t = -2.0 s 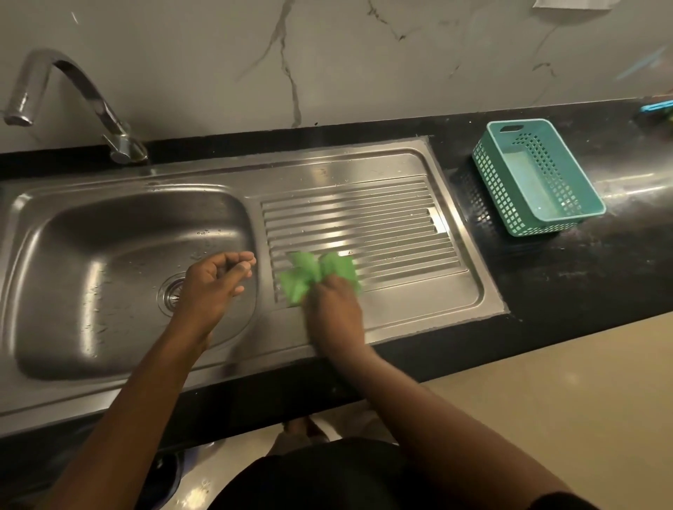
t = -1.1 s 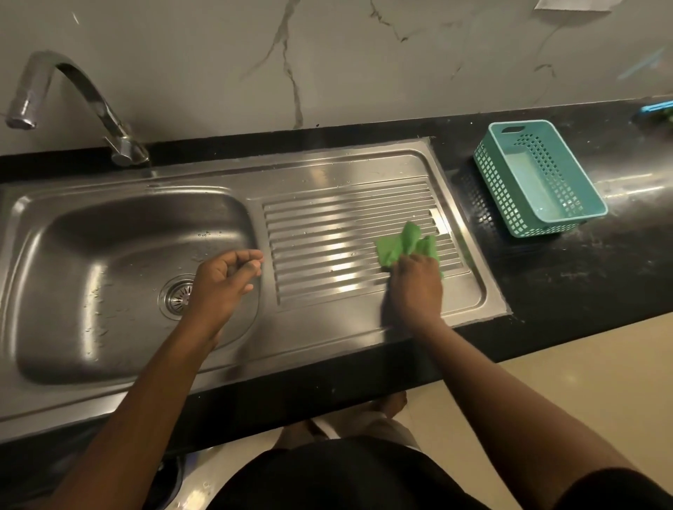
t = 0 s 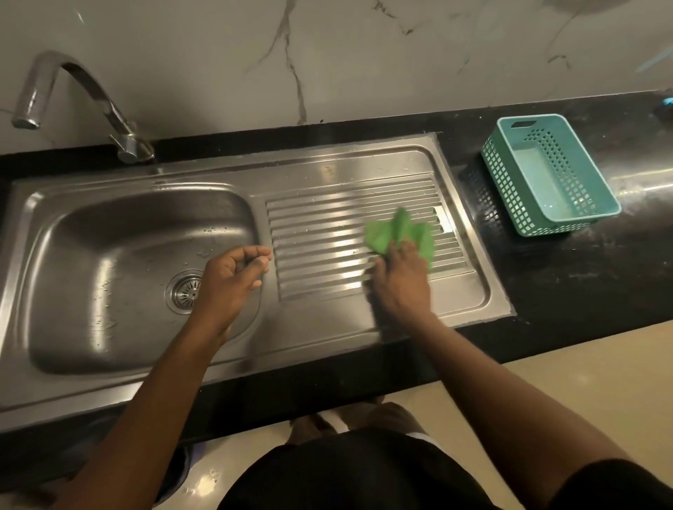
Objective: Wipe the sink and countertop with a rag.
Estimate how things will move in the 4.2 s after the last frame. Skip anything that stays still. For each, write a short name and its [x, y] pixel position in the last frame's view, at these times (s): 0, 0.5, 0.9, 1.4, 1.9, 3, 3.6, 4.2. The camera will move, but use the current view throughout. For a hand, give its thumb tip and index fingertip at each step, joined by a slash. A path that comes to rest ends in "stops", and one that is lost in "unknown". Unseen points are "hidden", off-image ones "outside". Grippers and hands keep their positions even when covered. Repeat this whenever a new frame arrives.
green cleaning rag: [400, 234] [305, 252] [426, 220] [290, 248] [425, 218] [347, 216] [333, 210] [378, 204]
left hand: [263, 259]/[271, 249] [274, 245]/[282, 235] [275, 249]/[281, 240] [253, 236]/[263, 227] [260, 236]/[269, 228] [236, 225]/[244, 215] [223, 223]/[232, 215] [238, 223]/[247, 215]
right hand: [380, 259]/[391, 251] [315, 283]/[310, 257] [407, 240]/[421, 230] [279, 291]/[279, 263] [381, 234]/[410, 221] [304, 242]/[336, 226] [326, 244]/[340, 221] [359, 229]/[367, 196]

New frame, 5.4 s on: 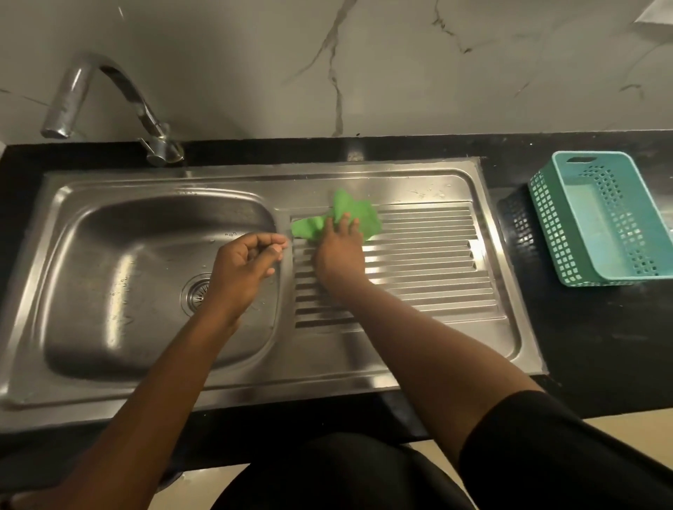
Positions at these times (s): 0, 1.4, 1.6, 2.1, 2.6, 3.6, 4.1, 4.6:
green cleaning rag: [341, 218] [308, 206] [354, 210] [454, 184] [315, 185] [413, 158] [265, 172] [387, 157]
left hand: [276, 247]/[284, 239] [269, 245]/[278, 237] [275, 245]/[283, 236] [271, 242]/[280, 234] [290, 236]/[299, 226] [278, 247]/[287, 237] [250, 248]/[261, 238] [233, 252]/[243, 244]
right hand: [321, 247]/[334, 215] [307, 242]/[300, 209] [360, 241]/[349, 212] [432, 199]/[446, 177] [306, 216]/[302, 188] [409, 186]/[407, 173] [279, 194]/[269, 171] [389, 177]/[390, 176]

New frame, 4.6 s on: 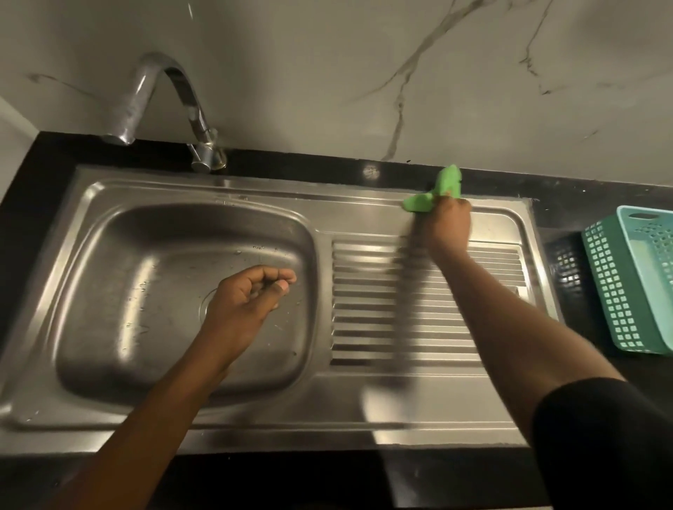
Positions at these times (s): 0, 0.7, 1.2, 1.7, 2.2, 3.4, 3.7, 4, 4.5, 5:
green cleaning rag: [440, 189] [360, 207] [384, 219] [316, 310] [431, 359] [468, 417] [294, 421] [277, 426] [167, 427] outside
left hand: [281, 282]/[292, 273] [260, 293]/[272, 284] [280, 305]/[292, 297] [286, 312]/[297, 304] [306, 319]/[319, 312] [236, 442]/[252, 434] [168, 458]/[182, 446] [79, 446]/[92, 432] outside outside
right hand: [440, 211]/[439, 209] [372, 228]/[366, 208] [390, 245]/[386, 240] [333, 349]/[317, 326] [426, 412]/[422, 383] [470, 454]/[464, 427] [289, 457]/[280, 414] [284, 458]/[267, 422] [179, 451]/[153, 422] [2, 461]/outside

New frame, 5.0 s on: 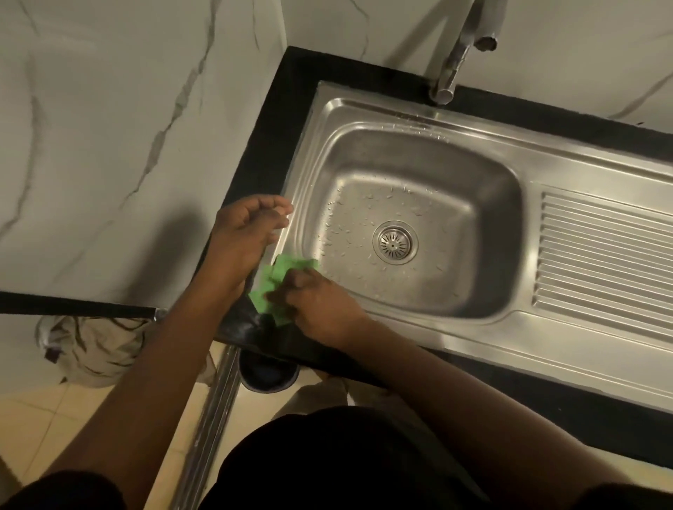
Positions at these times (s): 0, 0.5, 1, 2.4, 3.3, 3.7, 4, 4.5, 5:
green cleaning rag: [280, 284] [336, 308] [290, 184] [329, 110] [472, 139] [579, 136] [555, 153] [336, 88] [461, 117]
left hand: [280, 210]/[291, 201] [269, 201]/[278, 192] [255, 185]/[264, 178] [288, 179]/[299, 172] [330, 176]/[340, 168] [345, 179]/[355, 171] [348, 175]/[358, 168] [328, 164]/[334, 161] [321, 166]/[328, 165]
right hand: [290, 309]/[275, 295] [347, 330]/[331, 319] [303, 200]/[295, 182] [338, 116]/[334, 100] [475, 173]/[462, 138] [580, 137]/[592, 120] [531, 164]/[546, 145] [319, 112]/[314, 81] [458, 159]/[447, 112]

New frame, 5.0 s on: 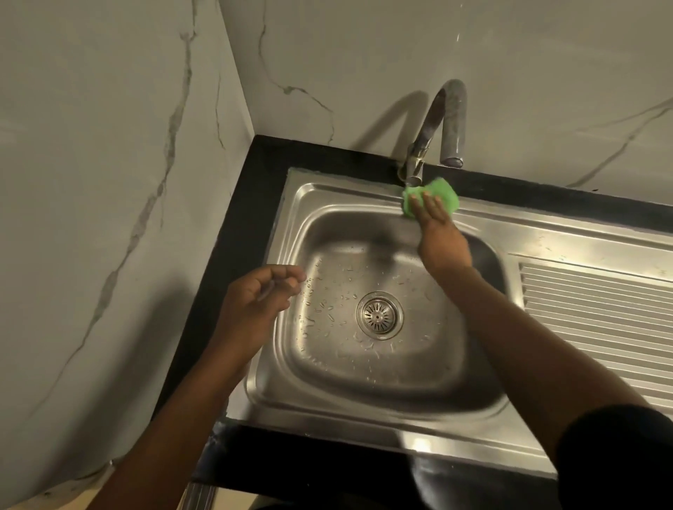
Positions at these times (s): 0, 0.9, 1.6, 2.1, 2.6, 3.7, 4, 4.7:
green cleaning rag: [431, 198] [308, 184] [266, 378] [308, 202] [236, 295] [604, 487] outside outside
left hand: [296, 279]/[304, 273] [275, 304]/[285, 296] [277, 298]/[288, 287] [272, 349]/[284, 337] [211, 346]/[223, 334] [428, 437]/[444, 429] [478, 472]/[492, 461] [548, 491]/[564, 483]
right hand: [433, 237]/[418, 193] [297, 210]/[292, 182] [279, 417]/[249, 393] [312, 221]/[312, 195] [238, 341]/[220, 315] outside/[603, 487] outside outside/[667, 468]

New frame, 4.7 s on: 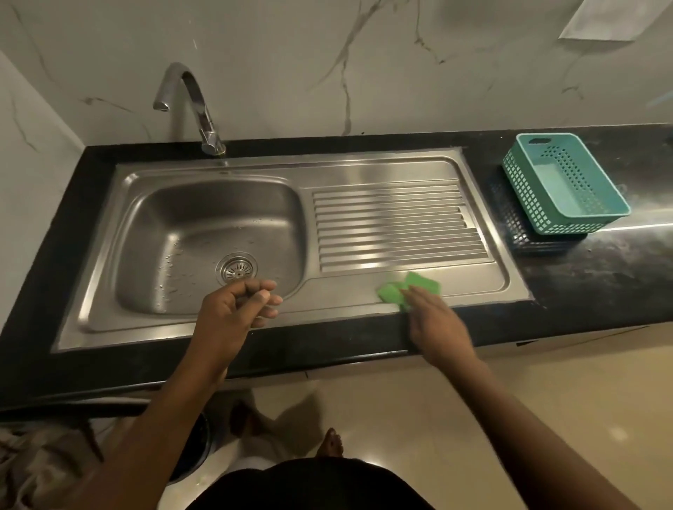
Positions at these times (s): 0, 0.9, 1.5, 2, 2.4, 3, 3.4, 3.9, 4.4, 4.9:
green cleaning rag: [408, 289] [343, 278] [339, 250] [385, 261] [453, 280] [542, 270] [564, 227] [577, 214] [616, 183] [573, 174]
left hand: [260, 293]/[271, 286] [326, 265]/[323, 235] [309, 254]/[308, 246] [351, 249]/[348, 230] [431, 257]/[446, 251] [544, 257]/[550, 257] [559, 237]/[563, 216] [572, 195]/[562, 190] [606, 160]/[588, 155] [568, 189]/[561, 184]
right hand: [415, 315]/[406, 289] [366, 256]/[343, 254] [362, 235]/[355, 232] [403, 238]/[390, 235] [484, 250]/[471, 240] [557, 245]/[539, 255] [568, 220]/[557, 214] [606, 188]/[589, 176] [622, 187]/[610, 165] [589, 173]/[569, 157]

